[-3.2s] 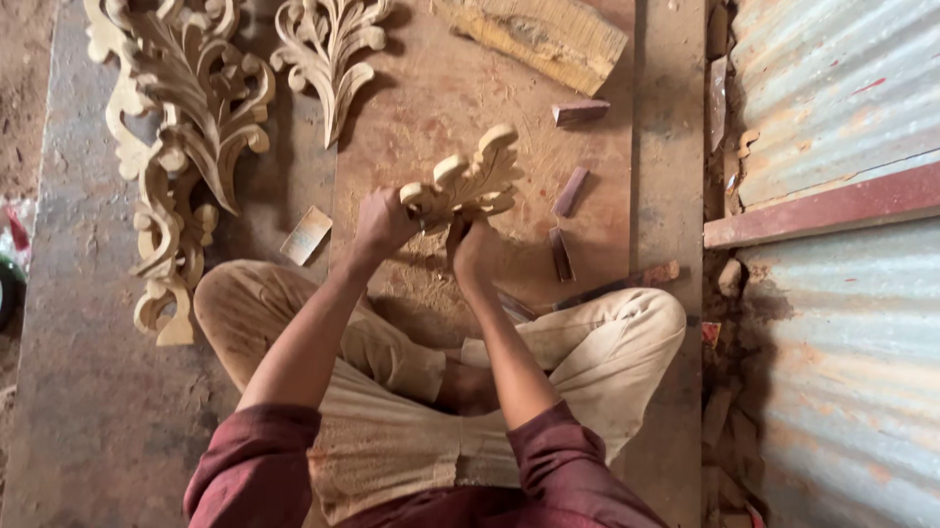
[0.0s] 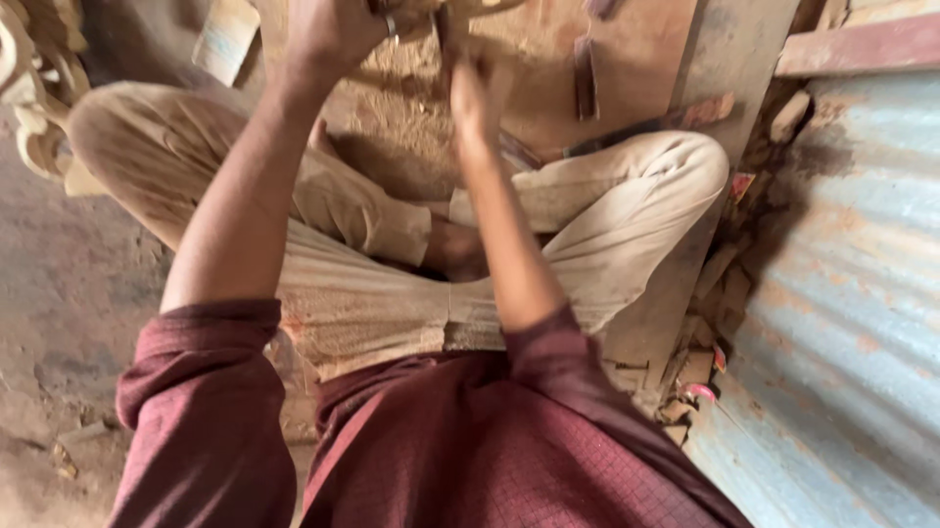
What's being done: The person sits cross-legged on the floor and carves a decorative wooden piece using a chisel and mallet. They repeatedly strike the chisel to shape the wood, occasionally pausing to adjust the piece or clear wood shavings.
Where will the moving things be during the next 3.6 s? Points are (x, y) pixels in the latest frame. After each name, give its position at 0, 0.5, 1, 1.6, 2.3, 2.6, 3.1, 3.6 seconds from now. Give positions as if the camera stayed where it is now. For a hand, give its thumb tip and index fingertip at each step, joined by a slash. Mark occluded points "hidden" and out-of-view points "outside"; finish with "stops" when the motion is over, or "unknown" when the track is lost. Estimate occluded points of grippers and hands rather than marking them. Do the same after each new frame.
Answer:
carved wooden leaf ornament: (419, 12) (419, 13) (419, 14) outside (538, 134) (487, 140) (440, 85) (398, 54)
dark rolled sandpaper stick: (444, 38) (444, 34) (461, 47) (478, 91) (496, 110) (504, 118) (517, 131) (502, 117)
right hand: (454, 26)/(446, 55) (453, 15)/(446, 46) (477, 65)/(479, 74) (474, 85)/(483, 84) (535, 148)/(544, 147) (535, 152)/(549, 144) (527, 137)/(537, 142) (525, 135)/(527, 120)

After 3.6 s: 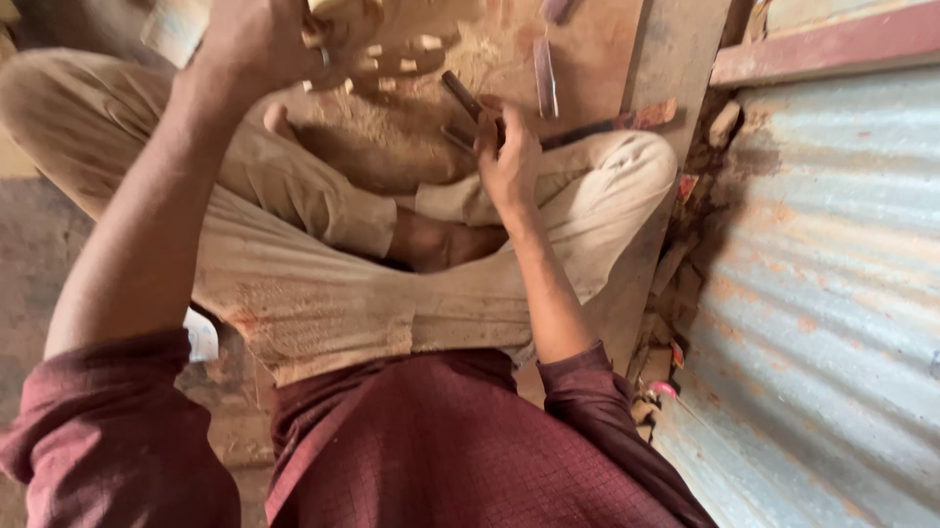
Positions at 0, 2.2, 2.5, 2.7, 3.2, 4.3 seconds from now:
carved wooden leaf ornament: (360, 32) hidden outside outside outside (365, 10)
dark rolled sandpaper stick: (466, 98) (406, 54) (403, 52) (407, 45) (404, 46) (405, 58)
right hand: (488, 116)/(490, 101) (406, 67)/(413, 41) (400, 46)/(401, 40) (409, 44)/(409, 50) (406, 43)/(398, 60) (408, 47)/(404, 56)

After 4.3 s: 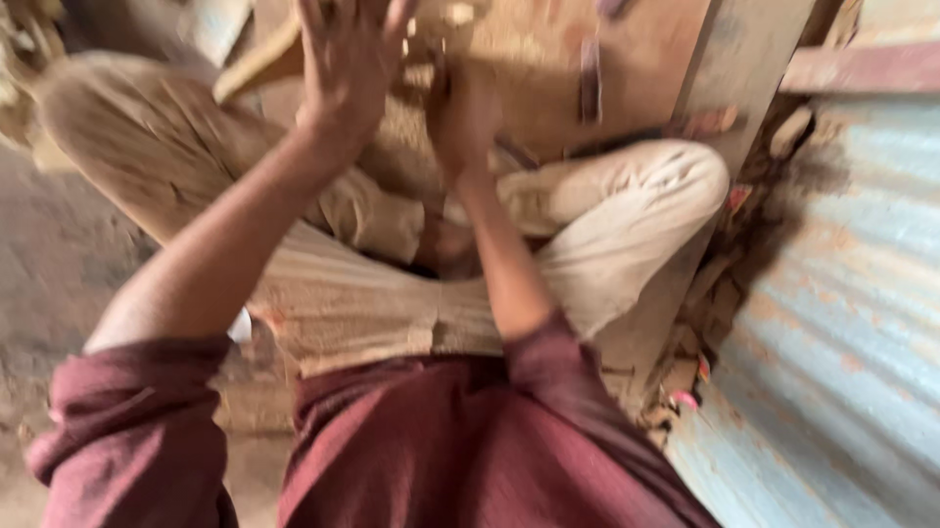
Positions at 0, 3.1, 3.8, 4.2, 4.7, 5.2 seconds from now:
carved wooden leaf ornament: (399, 22) (412, 79) (412, 35) (438, 5) outside outside
dark rolled sandpaper stick: (439, 70) (459, 84) (447, 93) (448, 73) (443, 85) (439, 88)
left hand: (372, 44)/outside (372, 86)/(382, 69) (379, 48)/outside (394, 57)/outside (403, 48)/outside (387, 49)/outside
right hand: (443, 61)/(439, 68) (451, 75)/(452, 84) (449, 77)/(448, 73) (443, 73)/(442, 77) (444, 72)/(444, 67) (444, 70)/(441, 69)

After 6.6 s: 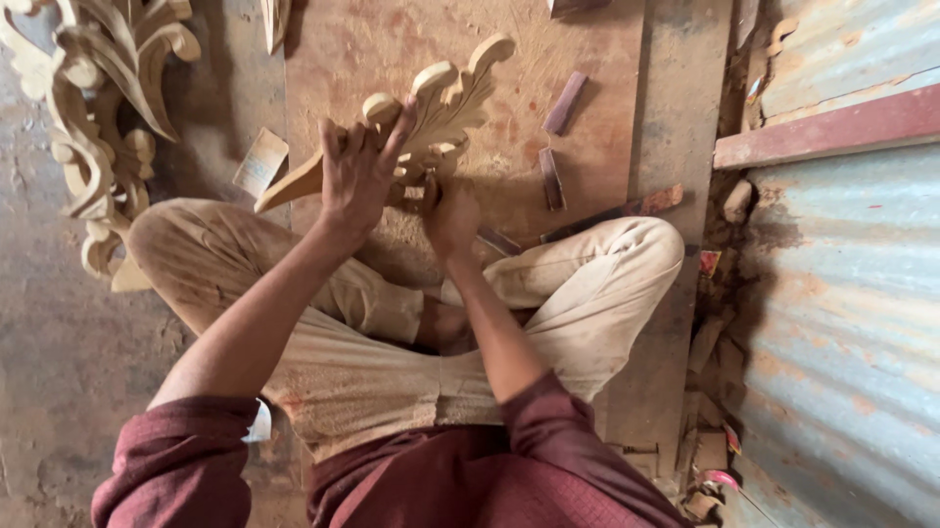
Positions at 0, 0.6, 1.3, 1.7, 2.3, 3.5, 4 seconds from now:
carved wooden leaf ornament: (417, 129) (415, 126) (417, 122) (417, 127) (417, 126) hidden (399, 171)

